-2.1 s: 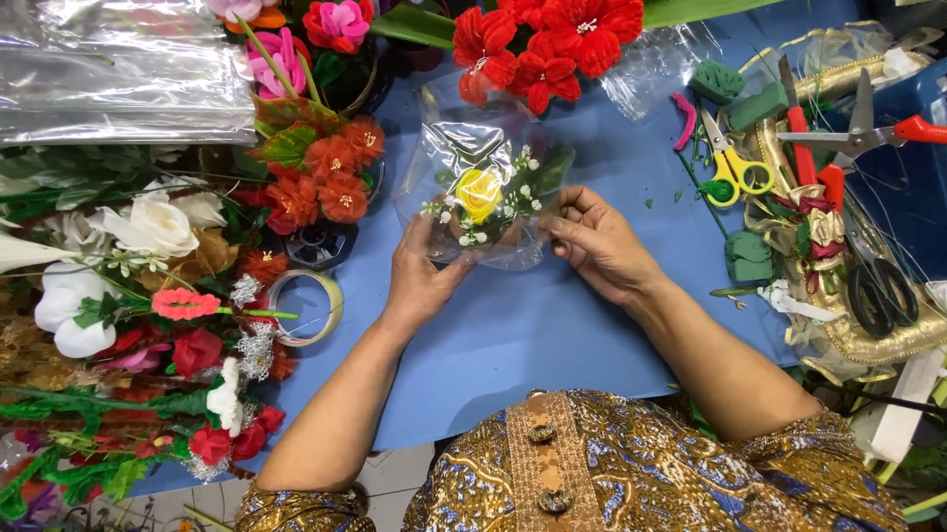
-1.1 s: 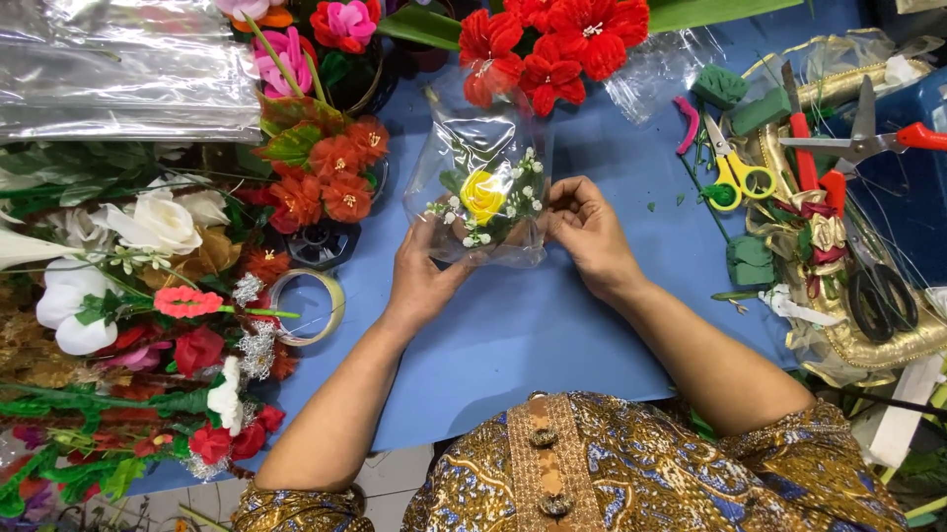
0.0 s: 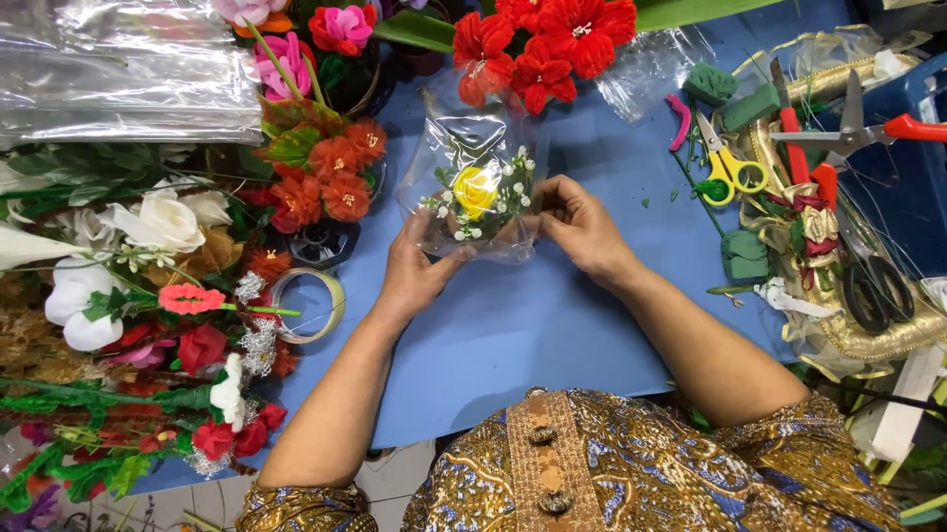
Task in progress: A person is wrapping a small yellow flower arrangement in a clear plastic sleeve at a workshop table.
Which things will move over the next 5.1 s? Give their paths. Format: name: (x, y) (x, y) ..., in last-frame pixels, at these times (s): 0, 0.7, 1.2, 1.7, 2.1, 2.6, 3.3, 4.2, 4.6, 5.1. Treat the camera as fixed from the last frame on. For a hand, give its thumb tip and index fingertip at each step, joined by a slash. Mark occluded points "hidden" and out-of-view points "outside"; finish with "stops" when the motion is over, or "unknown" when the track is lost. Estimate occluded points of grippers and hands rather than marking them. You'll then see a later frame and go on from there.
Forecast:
yellow rose arrangement in clear plastic sleeve: (475, 192) (476, 191) (476, 190) (477, 209) (472, 224) (471, 230) stops
left hand: (483, 249)/(451, 212) (484, 251)/(451, 208) (481, 255)/(447, 204) (471, 270)/(448, 204) (460, 288)/(443, 214) (475, 297)/(459, 212) (461, 290)/(448, 219) stops
right hand: (534, 219)/(527, 200) (544, 235)/(535, 224) (556, 218)/(556, 170) (546, 237)/(533, 167) (545, 253)/(526, 194) (553, 251)/(527, 197) (720, 182)/(721, 158) (556, 233)/(548, 217) (552, 238)/(550, 225) (551, 239)/(551, 229)

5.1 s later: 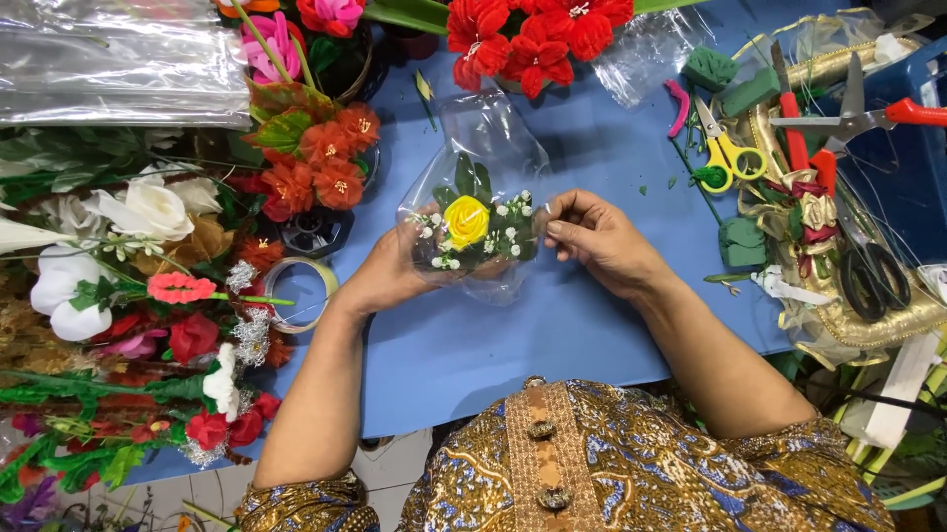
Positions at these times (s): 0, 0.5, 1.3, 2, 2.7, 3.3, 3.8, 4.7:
right hand: (548, 226)/(548, 215) (542, 231)/(539, 212) (544, 240)/(536, 218) (529, 241)/(526, 222) (519, 233)/(522, 220) (524, 226)/(523, 213) (530, 219)/(530, 208) (525, 221)/(520, 202)

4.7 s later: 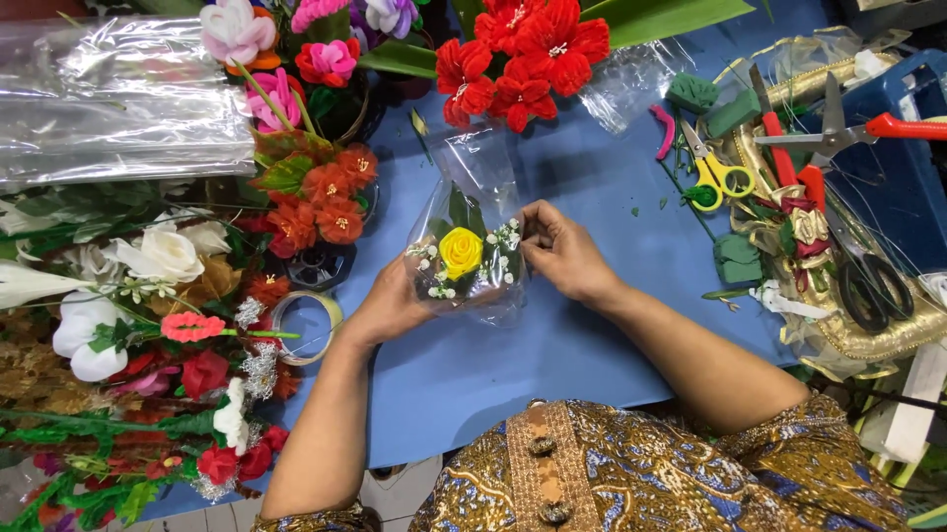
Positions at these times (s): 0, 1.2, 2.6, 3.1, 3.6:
yellow rose arrangement in clear plastic sleeve: (463, 248) (467, 248) (475, 248) (469, 232) (467, 225)
left hand: (458, 310)/(444, 245) (466, 309)/(449, 237) (422, 292)/(425, 226) (407, 262)/(412, 224) (404, 239)/(426, 225)
right hand: (521, 248)/(515, 229) (534, 262)/(513, 260) (541, 276)/(520, 210) (530, 286)/(511, 232) (548, 268)/(529, 247)

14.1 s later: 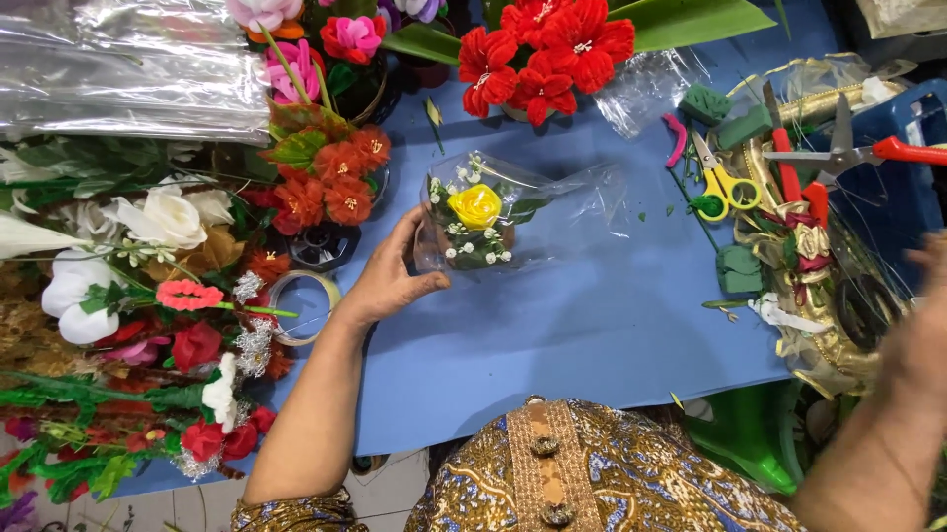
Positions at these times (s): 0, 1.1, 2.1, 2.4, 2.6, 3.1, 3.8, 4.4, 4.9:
left hand: (446, 280)/(433, 202) (498, 311)/(485, 273) (534, 348)/(537, 350) (535, 346)/(535, 348) (538, 345)/(538, 347) (524, 331)/(526, 335) (474, 303)/(386, 248) (481, 283)/(387, 206) (464, 269)/(390, 184)
right hand: (944, 242)/(924, 232) (545, 313)/(537, 276) (547, 336)/(542, 325) (547, 337)/(545, 315) (550, 337)/(543, 313) (540, 320)/(534, 310) (548, 278)/(546, 267) (530, 260)/(539, 230) (532, 247)/(536, 224)

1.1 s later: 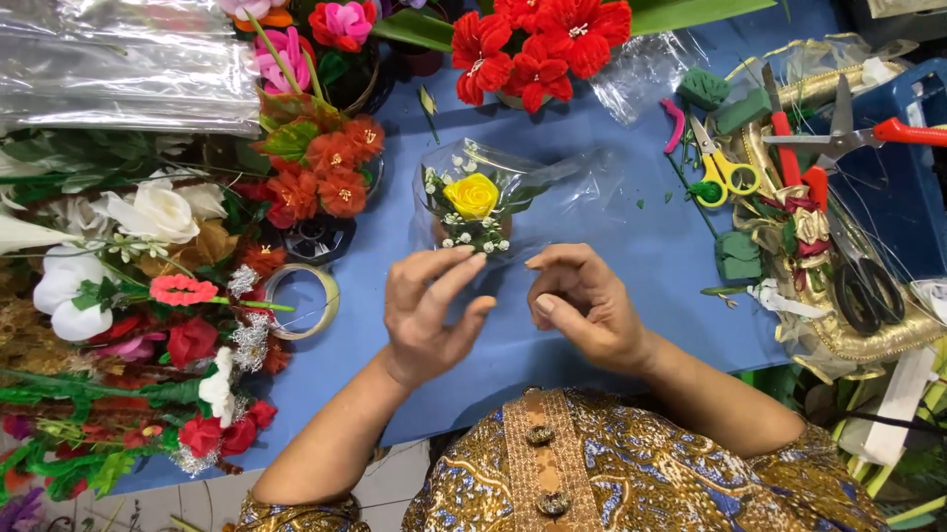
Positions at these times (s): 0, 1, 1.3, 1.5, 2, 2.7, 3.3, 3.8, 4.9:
left hand: (496, 299)/(482, 261) (532, 335)/(535, 337) (533, 333)/(533, 335) (536, 332)/(536, 334) (522, 319)/(524, 323) (471, 293)/(382, 238) (478, 272)/(382, 196) (461, 259)/(385, 173) (484, 245)/(380, 187)
right hand: (542, 300)/(534, 263) (545, 324)/(540, 313) (545, 324)/(543, 303) (548, 325)/(541, 300) (538, 308)/(531, 298) (546, 266)/(544, 256) (527, 249)/(536, 218) (529, 235)/(533, 212) (510, 250)/(504, 226)

